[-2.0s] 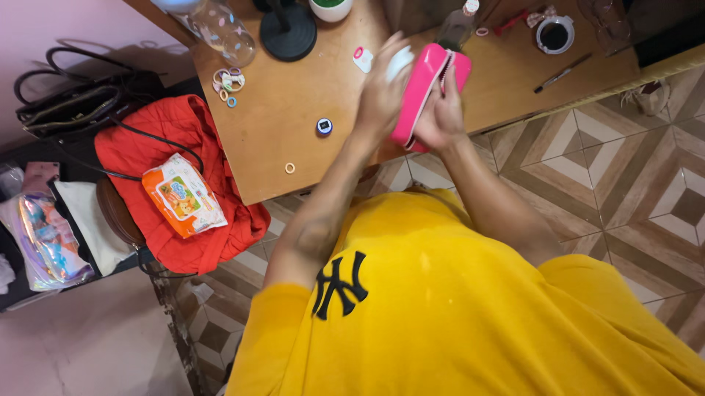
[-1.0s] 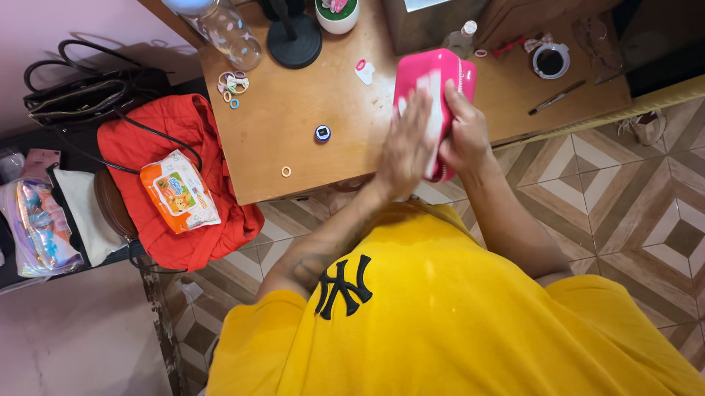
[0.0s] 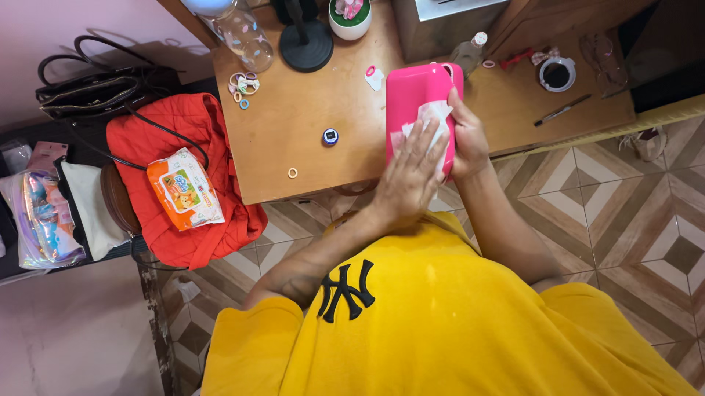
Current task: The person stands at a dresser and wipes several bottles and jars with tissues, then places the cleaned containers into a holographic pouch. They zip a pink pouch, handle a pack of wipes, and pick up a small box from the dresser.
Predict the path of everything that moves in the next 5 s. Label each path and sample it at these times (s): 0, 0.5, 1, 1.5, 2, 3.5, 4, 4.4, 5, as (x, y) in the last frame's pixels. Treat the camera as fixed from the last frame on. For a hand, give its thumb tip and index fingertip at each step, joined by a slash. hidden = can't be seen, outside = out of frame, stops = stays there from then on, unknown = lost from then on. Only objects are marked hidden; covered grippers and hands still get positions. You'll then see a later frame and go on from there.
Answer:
pink zippered pouch: (424, 110) (433, 118) (440, 122) (439, 101) (411, 113) (425, 126) (432, 98) (428, 98) (422, 99)
white wet wipe: (427, 121) (389, 87) (397, 111) (389, 122) (355, 101) (411, 101) (399, 130) (377, 110) (358, 107)
left hand: (444, 167)/(450, 126) (378, 76)/(404, 51) (394, 104)/(401, 77) (403, 152)/(391, 126) (349, 91)/(361, 88) (408, 69)/(407, 22) (405, 144)/(395, 84) (377, 123)/(374, 74) (360, 116)/(356, 70)
right hand: (457, 84)/(421, 81) (459, 109)/(438, 96) (468, 104)/(435, 78) (470, 81)/(460, 56) (519, 67)/(480, 74) (461, 85)/(417, 80) (478, 74)/(452, 60) (442, 116)/(434, 78) (459, 138)/(444, 94)

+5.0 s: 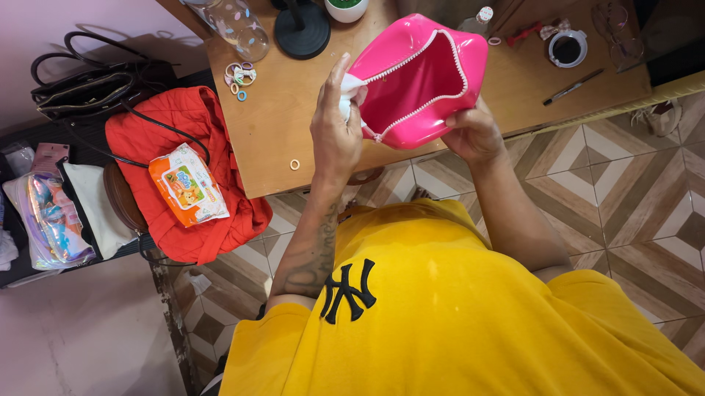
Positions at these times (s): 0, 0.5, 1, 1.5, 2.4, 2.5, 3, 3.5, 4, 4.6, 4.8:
pink zippered pouch: (416, 82) (401, 96) (403, 112) (402, 112) (399, 106) (395, 103) (407, 100) stops
white wet wipe: (350, 93) (384, 108) (365, 103) (352, 109) (360, 153) (331, 148) (294, 75) stops
bunch of colorful hair ties: (239, 77) (239, 77) (239, 77) (239, 77) (239, 77) (239, 77) (239, 77) (239, 77) (252, 61) (245, 79) (261, 98)
pink hair tie on white card: (371, 56) (371, 56) (371, 56) (371, 56) (371, 56) (371, 56) (371, 56) (371, 56) (370, 44) (336, 76) (325, 87)
pale orange hair tie: (294, 164) (294, 164) (294, 164) (294, 164) (294, 164) (294, 164) (261, 122) (234, 87) hidden hidden hidden
left hand: (351, 103)/(344, 54) (379, 118)/(375, 83) (363, 111)/(352, 85) (345, 109)/(337, 96) (362, 156)/(353, 142) (328, 155)/(316, 137) (288, 138)/(275, 128) (250, 93)/(252, 92) (261, 69)/(250, 56) (248, 74)/(254, 72) (257, 84)/(264, 79)
right hand: (455, 122)/(440, 76) (404, 119)/(404, 100) (396, 106)/(397, 106) (387, 135)/(385, 117) (386, 139)/(382, 91) (388, 125)/(385, 86) (369, 88)/(361, 81) (293, 97)/(287, 88) (374, 58)/(368, 38) (383, 36)/(381, 32) (358, 48)/(349, 43)

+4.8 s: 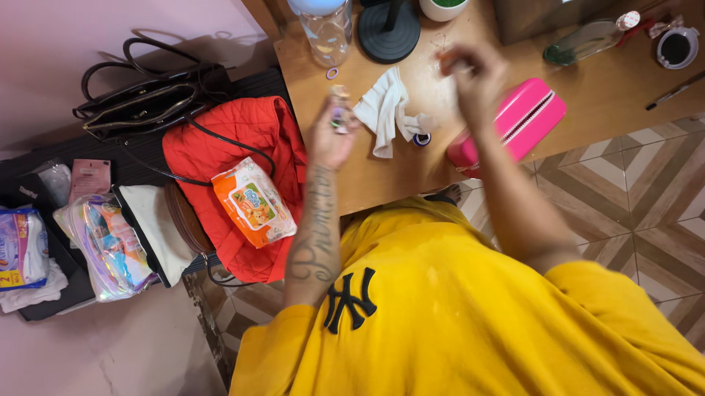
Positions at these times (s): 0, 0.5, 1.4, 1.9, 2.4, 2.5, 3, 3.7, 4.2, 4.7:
bunch of colorful hair ties: (339, 114) (369, 128) (320, 142) (306, 146) (319, 144) (322, 144) (331, 141) (359, 129) (495, 65) hidden
pink hair tie on white card: (410, 102) (379, 135) (323, 148) (310, 150) (322, 152) (324, 152) (335, 148) (415, 112) (488, 80) hidden
small blue digital counter: (422, 137) (422, 137) (431, 83) (436, 87) stops
left hand: (333, 98)/(341, 92) (361, 116)/(371, 115) (305, 127)/(312, 120) (287, 130)/(298, 132) (307, 129)/(313, 131) (310, 128)/(315, 130) (320, 125)/(325, 125) (349, 104)/(370, 99) (495, 31)/(501, 37) outside
right hand: (457, 61)/(449, 56) (392, 150)/(382, 139) (432, 90)/(424, 67) (343, 117)/(338, 113) (338, 74)/(329, 67) (334, 72)/(330, 70) (341, 73)/(332, 61) (367, 125)/(368, 116) (568, 129)/(568, 118) outside

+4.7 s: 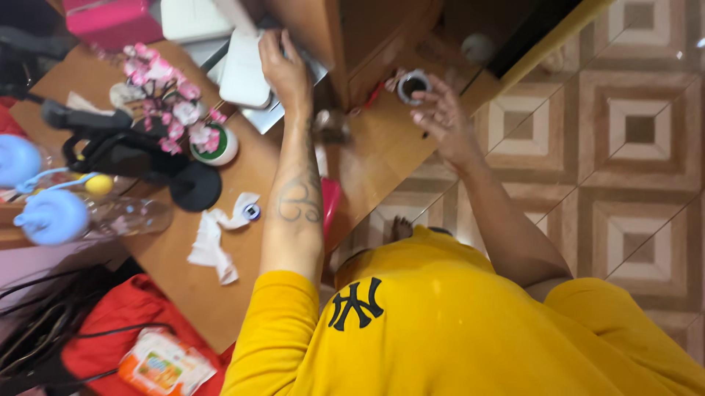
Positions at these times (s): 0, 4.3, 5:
white and yellow soap box: hidden outside (397, 64)
left hand: (287, 32)/(284, 34) outside (379, 72)/(376, 50)

